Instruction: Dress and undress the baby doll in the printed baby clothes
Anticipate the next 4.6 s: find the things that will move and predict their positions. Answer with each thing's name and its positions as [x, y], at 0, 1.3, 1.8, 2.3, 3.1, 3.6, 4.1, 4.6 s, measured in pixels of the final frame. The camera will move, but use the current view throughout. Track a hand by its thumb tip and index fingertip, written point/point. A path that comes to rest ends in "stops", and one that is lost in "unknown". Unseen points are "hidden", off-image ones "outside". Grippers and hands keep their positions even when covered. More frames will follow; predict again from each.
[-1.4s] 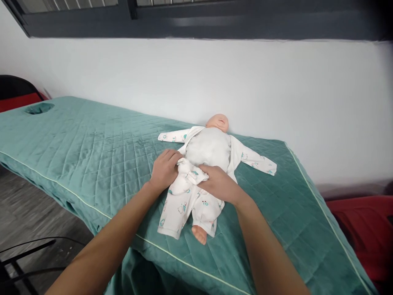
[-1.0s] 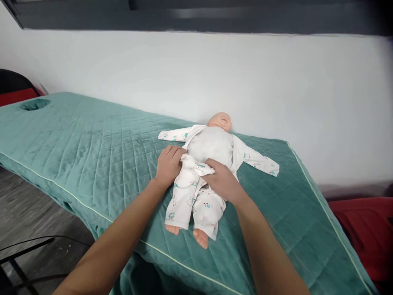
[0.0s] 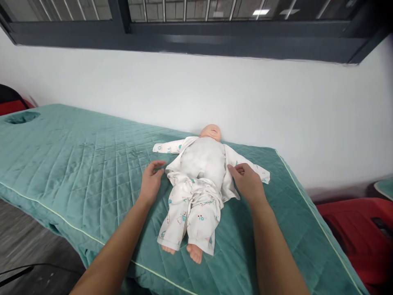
white printed baby pants: [192, 211] [192, 211] [194, 211] [194, 216] [195, 222] [192, 227] [191, 224] [195, 211]
left hand: [164, 169]/[166, 162] [167, 170]/[171, 166] [178, 184]/[182, 181] [177, 184]/[181, 184] [180, 190]/[181, 188] [179, 192]/[178, 191] [192, 184]/[186, 185] [182, 159]/[179, 162]
right hand: [229, 166]/[234, 171] [246, 181]/[243, 177] [226, 204]/[216, 200] [224, 206]/[222, 211] [227, 210]/[221, 211] [209, 201]/[209, 202] [206, 199]/[211, 199] [225, 183]/[226, 183]

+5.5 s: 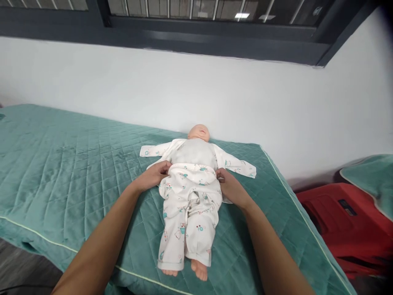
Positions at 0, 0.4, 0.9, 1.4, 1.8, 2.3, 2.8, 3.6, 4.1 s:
white printed baby pants: [190, 213] [190, 210] [194, 204] [193, 208] [193, 203] [191, 203] [192, 198] stops
left hand: [173, 177]/[173, 172] [172, 168]/[172, 167] [175, 170]/[181, 164] [177, 166]/[177, 166] [179, 163]/[179, 161] [183, 155]/[180, 157] [181, 151]/[179, 154] [176, 156]/[178, 155] [173, 164]/[179, 158]
right hand: [214, 182]/[214, 179] [214, 176]/[215, 175] [215, 171]/[213, 170] [215, 175]/[211, 171] [219, 165]/[219, 164] [205, 168]/[213, 168] [214, 156]/[214, 154] [214, 161]/[217, 167] [216, 165]/[217, 165]

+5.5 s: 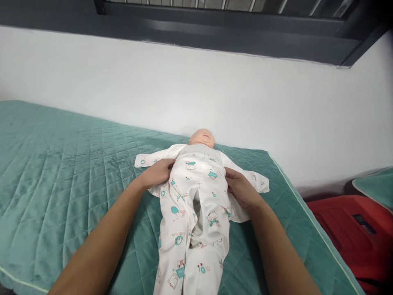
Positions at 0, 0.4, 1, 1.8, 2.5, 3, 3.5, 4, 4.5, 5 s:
white printed baby pants: [195, 218] [195, 219] [192, 216] [199, 219] [198, 219] [197, 218] [195, 217] [195, 215] [196, 214] [195, 210]
left hand: [175, 172]/[182, 171] [181, 172]/[187, 166] [183, 168]/[186, 161] [186, 174]/[189, 167] [188, 173]/[192, 168] [188, 169]/[190, 165] [178, 167]/[181, 162] [184, 150]/[185, 150] [196, 161]/[189, 161] [194, 147]/[190, 149]
right hand: [219, 178]/[212, 172] [218, 184]/[212, 172] [217, 184]/[209, 175] [214, 176]/[211, 166] [213, 181]/[209, 177] [216, 178]/[213, 175] [222, 176]/[217, 175] [224, 160]/[222, 162] [211, 167]/[218, 171] [212, 151]/[217, 160]

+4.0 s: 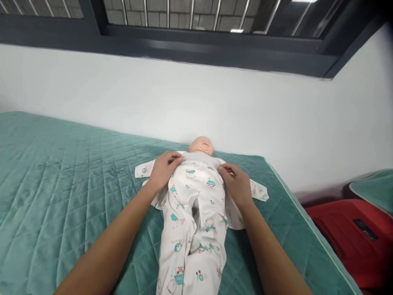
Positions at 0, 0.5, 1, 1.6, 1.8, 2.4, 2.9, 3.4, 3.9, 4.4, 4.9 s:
white printed baby pants: [194, 223] [194, 222] [194, 217] [193, 218] [194, 219] [193, 223] [186, 229] [187, 228] [187, 230] [189, 236] [193, 227]
left hand: [182, 157]/[183, 157] [194, 168]/[187, 168] [192, 153]/[188, 156] [185, 158]/[185, 159] [184, 157]/[181, 161] [175, 163]/[179, 161] outside outside outside outside outside
right hand: [221, 166]/[219, 168] [208, 174]/[216, 178] [210, 157]/[215, 166] [215, 166]/[217, 172] [216, 162]/[217, 168] [218, 167]/[210, 161] outside/[183, 280] outside outside outside outside

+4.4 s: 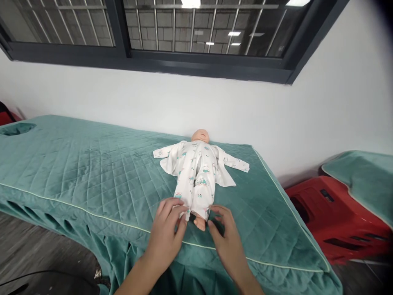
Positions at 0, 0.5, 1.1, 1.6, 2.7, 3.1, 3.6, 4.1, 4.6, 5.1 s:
white printed baby pants: [196, 176] [198, 175] [196, 183] [195, 177] [196, 184] [200, 182] [200, 183] [199, 185] stops
left hand: [181, 216]/[189, 209] [193, 208]/[198, 209] [186, 225]/[187, 209] [186, 217]/[190, 220] [179, 174]/[182, 175] [188, 177]/[190, 178] [186, 177]/[188, 178] [178, 182]/[188, 184] [172, 169]/[164, 163] [165, 163]/[164, 165]
right hand: [212, 218]/[210, 209] [212, 219]/[207, 219] [214, 231]/[208, 223] [193, 221]/[185, 214] [214, 185]/[207, 180] [213, 186]/[206, 183] [214, 185]/[211, 187] [217, 186]/[209, 186] [236, 177]/[231, 173] [224, 174]/[229, 179]

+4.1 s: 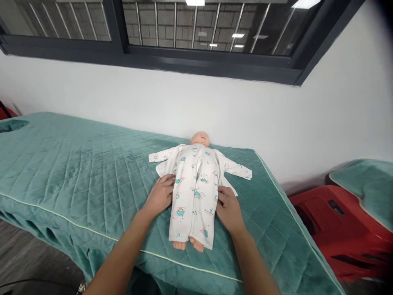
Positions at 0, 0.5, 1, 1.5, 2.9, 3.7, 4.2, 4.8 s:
white printed baby shirt: [222, 167] [222, 170] [221, 168] [226, 174] [201, 172] [203, 177] stops
left hand: [173, 190]/[183, 192] [167, 175]/[159, 167] [160, 167]/[158, 170] [153, 165]/[151, 169] [189, 179]/[200, 172] [203, 142]/[204, 145] [204, 145]/[204, 151] [199, 144]/[203, 144]
right hand: [216, 196]/[207, 196] [237, 186]/[232, 181] [224, 182]/[229, 187] [245, 178]/[240, 178] [188, 143]/[189, 140] [206, 146]/[209, 149] [210, 145]/[210, 150] [204, 142]/[201, 143]

